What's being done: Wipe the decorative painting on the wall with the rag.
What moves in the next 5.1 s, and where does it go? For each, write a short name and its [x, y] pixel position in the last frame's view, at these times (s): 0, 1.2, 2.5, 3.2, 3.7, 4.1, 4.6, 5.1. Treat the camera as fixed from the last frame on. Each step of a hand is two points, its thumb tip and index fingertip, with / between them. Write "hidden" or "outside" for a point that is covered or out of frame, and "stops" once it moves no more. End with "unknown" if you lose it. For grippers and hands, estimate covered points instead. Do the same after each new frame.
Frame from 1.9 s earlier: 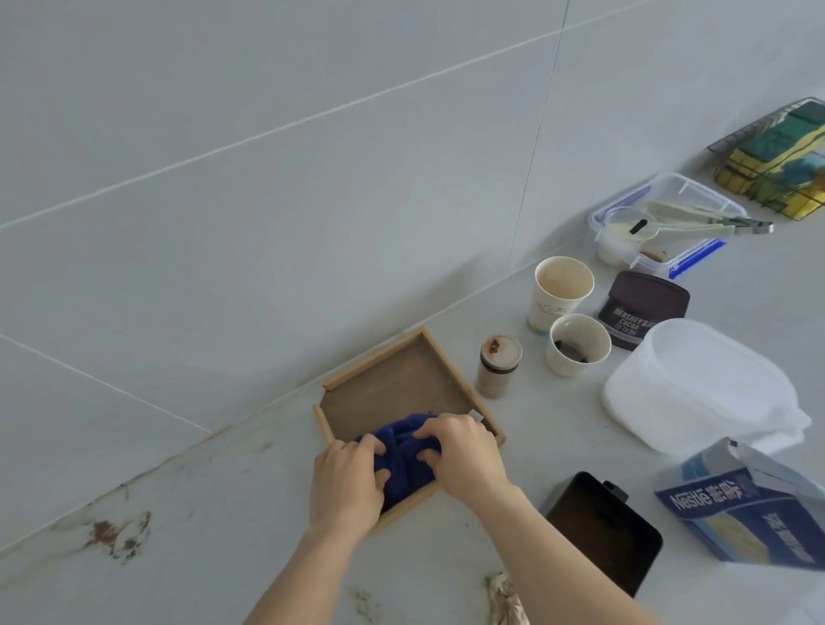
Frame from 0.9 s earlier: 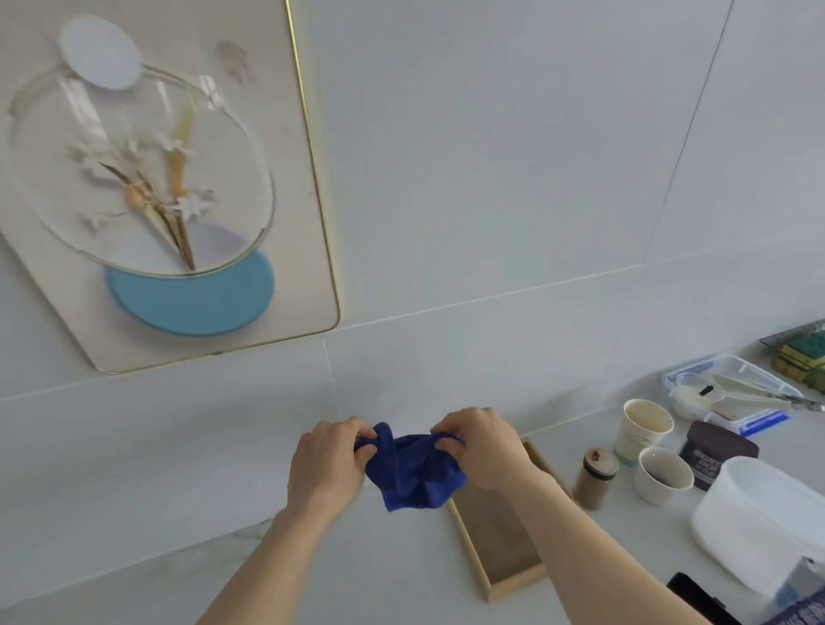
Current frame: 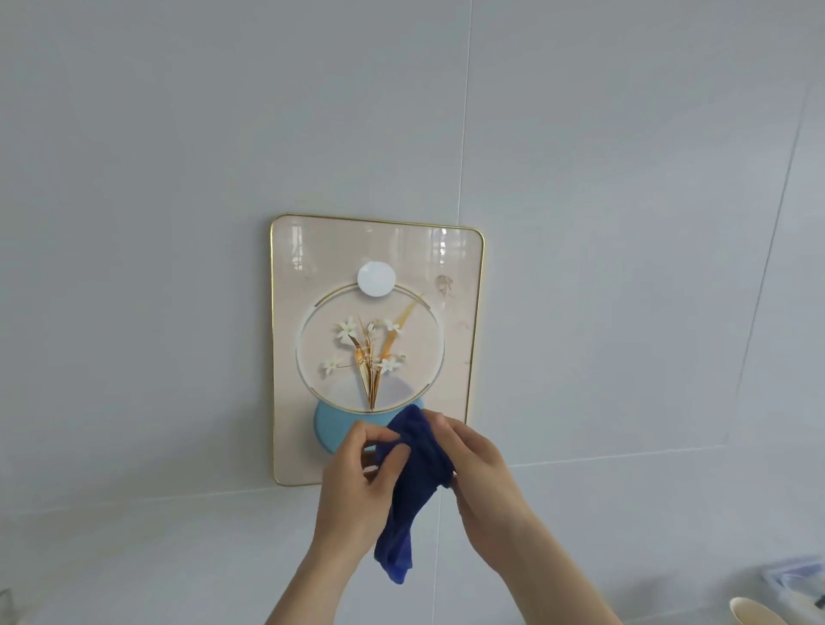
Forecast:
dark blue rag: [411, 483] [459, 324] [479, 341] [419, 287] [430, 313] [443, 335] [476, 406] [404, 376]
left hand: [401, 443]/[396, 440] [417, 352]/[395, 308] [414, 352]/[397, 310] [417, 350]/[397, 308] [418, 352]/[396, 308] [416, 353]/[395, 308] [420, 338]/[400, 299] [292, 315]/[278, 284]
right hand: [433, 422]/[412, 424] [451, 328]/[455, 305] [479, 316]/[479, 294] [418, 282]/[412, 254] [428, 306]/[428, 284] [445, 328]/[439, 309] [481, 365]/[472, 365] [428, 276]/[418, 273]

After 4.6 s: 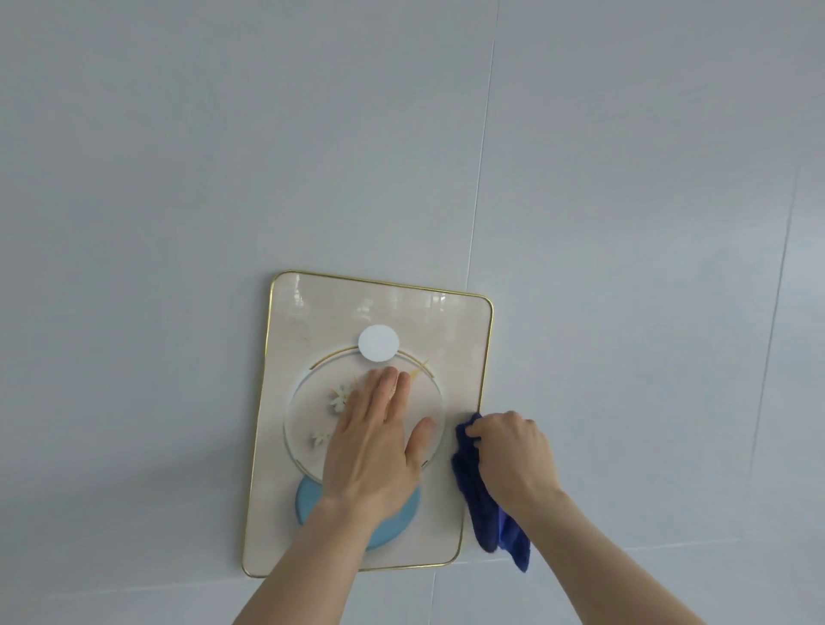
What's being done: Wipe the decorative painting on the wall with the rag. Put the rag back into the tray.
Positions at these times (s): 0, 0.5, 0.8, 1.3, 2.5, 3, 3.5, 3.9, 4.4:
dark blue rag: [482, 496] [409, 465] [321, 389] [324, 374] [322, 427] [345, 478] [387, 552] outside outside
left hand: [427, 419]/[404, 370] [288, 390]/[275, 350] [236, 371]/[226, 327] [273, 369]/[260, 325] [279, 375]/[266, 329] [278, 376]/[266, 329] [279, 377]/[264, 331] [270, 457]/[260, 413] outside/[396, 622]
right hand: [488, 448]/[477, 446] [440, 352]/[430, 348] [348, 291]/[343, 270] [314, 320]/[315, 288] [304, 392]/[293, 363] [346, 451]/[322, 430] [406, 527]/[375, 512] [466, 617]/[443, 608] outside/[420, 621]

